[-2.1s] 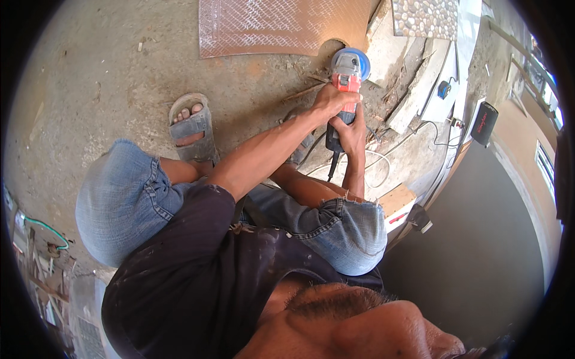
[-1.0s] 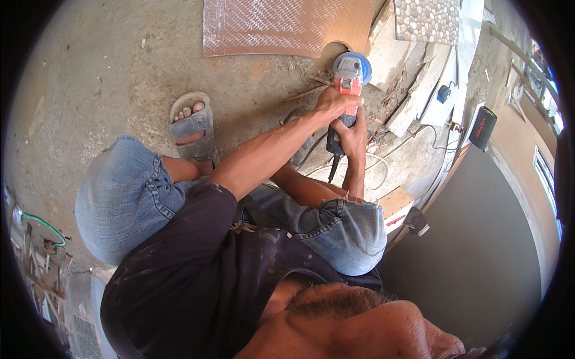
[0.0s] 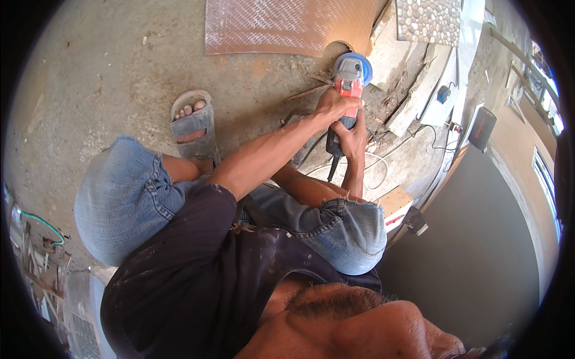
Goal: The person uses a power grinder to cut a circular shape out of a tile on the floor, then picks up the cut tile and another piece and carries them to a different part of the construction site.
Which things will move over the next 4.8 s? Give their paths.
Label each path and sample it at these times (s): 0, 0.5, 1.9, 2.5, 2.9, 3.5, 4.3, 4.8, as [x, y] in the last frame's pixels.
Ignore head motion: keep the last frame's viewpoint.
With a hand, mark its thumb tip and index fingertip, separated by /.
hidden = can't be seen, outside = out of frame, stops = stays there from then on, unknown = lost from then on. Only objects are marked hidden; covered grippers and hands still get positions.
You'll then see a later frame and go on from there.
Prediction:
left hand: [360, 103]/[355, 101] [359, 103]/[354, 99] [359, 103]/[355, 103] [361, 101]/[357, 100] [361, 98]/[357, 95] stops

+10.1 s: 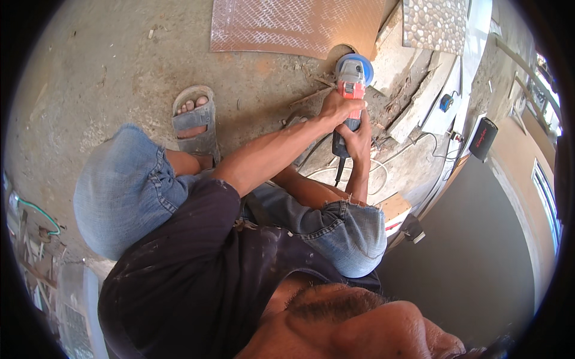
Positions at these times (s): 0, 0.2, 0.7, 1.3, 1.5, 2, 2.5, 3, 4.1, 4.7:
red angle grinder with blue disc: [350, 98] [350, 94] [349, 94] [351, 97] [349, 95] [350, 97] [352, 97] [350, 94] [349, 100] [363, 101]
left hand: [363, 102]/[357, 98] [362, 99]/[357, 96] [362, 100]/[356, 96] [364, 104]/[356, 100] [362, 101]/[357, 98] [362, 102]/[355, 99] [365, 102]/[358, 99] [365, 101]/[358, 98] [362, 105]/[354, 103] [374, 112]/[369, 100]
right hand: [338, 123]/[351, 104] [337, 120]/[350, 100] [337, 119]/[349, 104] [337, 122]/[350, 106] [337, 121]/[350, 103] [336, 121]/[350, 103] [339, 121]/[351, 105] [339, 120]/[350, 104] [337, 124]/[349, 108] [344, 129]/[362, 108]

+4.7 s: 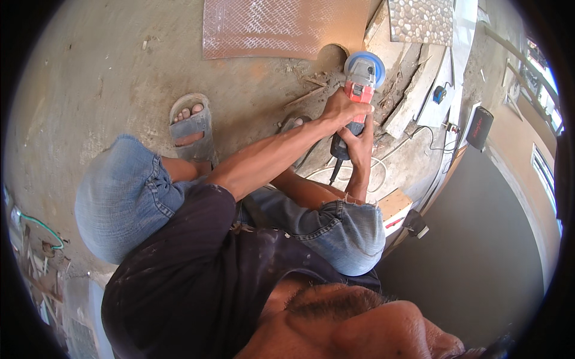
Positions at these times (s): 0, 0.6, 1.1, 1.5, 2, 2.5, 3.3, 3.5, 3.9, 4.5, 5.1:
red angle grinder with blue disc: [358, 100] [381, 111] [382, 128] [393, 131] [408, 119] [405, 118] [410, 125] stops
brown-backed tile with round cutout: [283, 20] [283, 20] [283, 20] [283, 20] [283, 20] [283, 20] outside outside outside outside hidden
left hand: [369, 110]/[364, 99] [390, 101]/[390, 102] [389, 138]/[388, 126] [379, 140]/[372, 128] [358, 143]/[361, 126] [291, 101]/[299, 82] [210, 16]/[195, 15] [212, 24]/[193, 12] [220, 27]/[199, 9] outside outside
right hand: [341, 128]/[357, 107] [359, 130]/[383, 107] [364, 151]/[370, 135] [373, 145]/[382, 139] [390, 127]/[401, 131] [388, 125]/[404, 130] [324, 89]/[332, 75] [309, 61]/[316, 55] [305, 57]/[304, 53] [350, 51]/[346, 56] outside

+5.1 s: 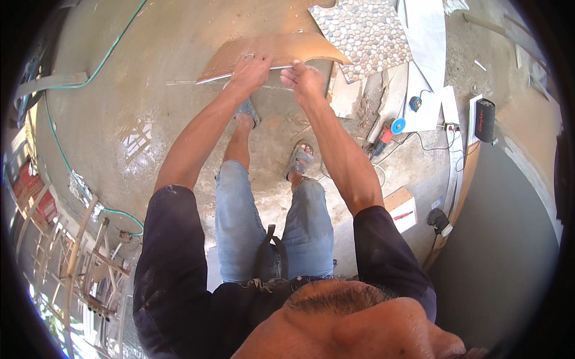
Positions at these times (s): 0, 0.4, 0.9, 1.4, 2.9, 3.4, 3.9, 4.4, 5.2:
brown-backed tile with round cutout: [270, 52] [273, 27] [279, 18] [280, 25] [286, 16] [151, 4] outside hidden hidden
pebble-patterned tile: [364, 36] [364, 36] [364, 36] [364, 36] [384, 26] [407, 125] [390, 117] [465, 22] hidden
left hand: [265, 74]/[268, 60] [261, 46]/[263, 39] [242, 27]/[243, 23] [231, 26]/[235, 22] [230, 23]/[240, 17] [128, 23]/[131, 17] [100, 21]/[100, 22] unknown
right hand: [297, 60]/[293, 65] [333, 122]/[332, 126] [340, 111]/[340, 115] [364, 98]/[364, 103] [411, 27]/[411, 32] [425, 156]/[426, 152] [398, 162]/[395, 166] [491, 43]/[488, 45] unknown

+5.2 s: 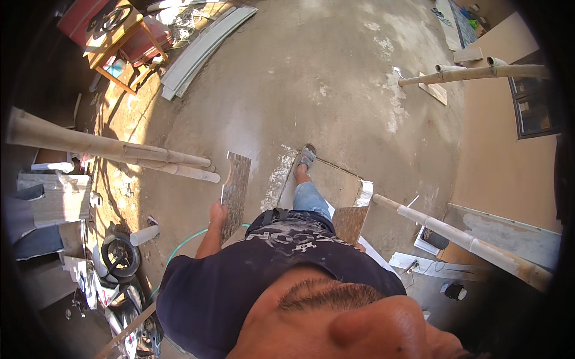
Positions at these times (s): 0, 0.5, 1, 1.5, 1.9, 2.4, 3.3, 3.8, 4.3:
brown-backed tile with round cutout: [234, 193] [242, 126] [282, 37] outside outside outside outside outside outside
pebble-patterned tile: [349, 226] [365, 123] [376, 70] [387, 37] [399, 17] [405, 6] outside outside outside
left hand: [222, 209]/[219, 204] [235, 136]/[230, 138] [272, 38]/[269, 39] outside outside outside outside outside outside
right hand: [344, 246]/[348, 247] [371, 141]/[376, 146] [375, 73]/[379, 80] [390, 36]/[392, 40] [402, 16]/[403, 19] [406, 4]/[408, 6] outside outside outside

